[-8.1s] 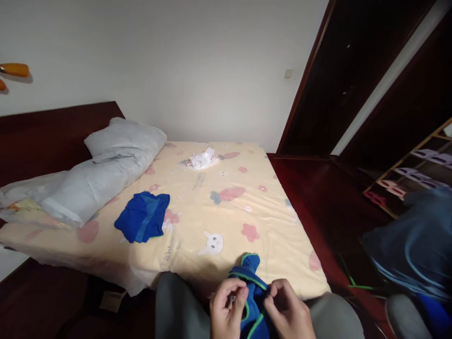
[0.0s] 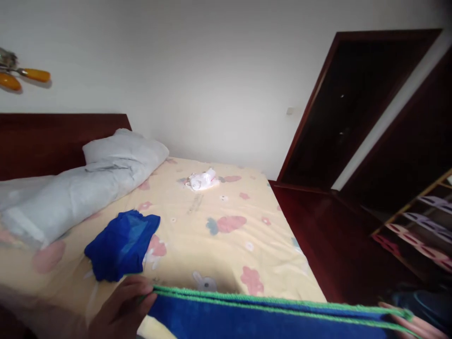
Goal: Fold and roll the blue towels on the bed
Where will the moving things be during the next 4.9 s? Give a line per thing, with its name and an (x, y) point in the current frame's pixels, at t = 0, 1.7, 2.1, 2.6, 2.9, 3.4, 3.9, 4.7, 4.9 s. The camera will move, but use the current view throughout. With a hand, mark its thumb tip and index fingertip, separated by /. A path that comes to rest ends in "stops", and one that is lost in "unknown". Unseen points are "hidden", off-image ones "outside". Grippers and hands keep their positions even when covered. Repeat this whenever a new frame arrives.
blue towel with green trim: (261, 318) (243, 295) (243, 295) (245, 310) (244, 304) stops
left hand: (153, 292)/(145, 290) (188, 321)/(189, 317) (186, 326)/(192, 317) (186, 331)/(190, 327) (190, 320)/(190, 320) (192, 323)/(189, 326) (188, 323)/(189, 314) outside/(213, 324) outside/(202, 317)

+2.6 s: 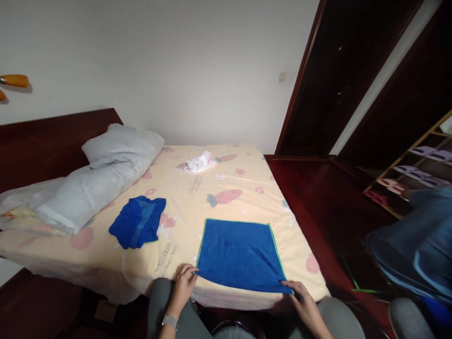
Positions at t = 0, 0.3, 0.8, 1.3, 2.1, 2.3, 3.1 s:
left hand: (196, 272)/(200, 270) (198, 264)/(200, 266) (201, 267)/(199, 270) (198, 267)/(198, 262) (214, 283)/(217, 265) (206, 280)/(208, 263) (197, 273)/(204, 266)
right hand: (287, 290)/(281, 281) (285, 282)/(280, 278) (284, 277)/(284, 283) (283, 276)/(286, 272) (263, 289)/(262, 271) (274, 290)/(274, 271) (288, 285)/(279, 273)

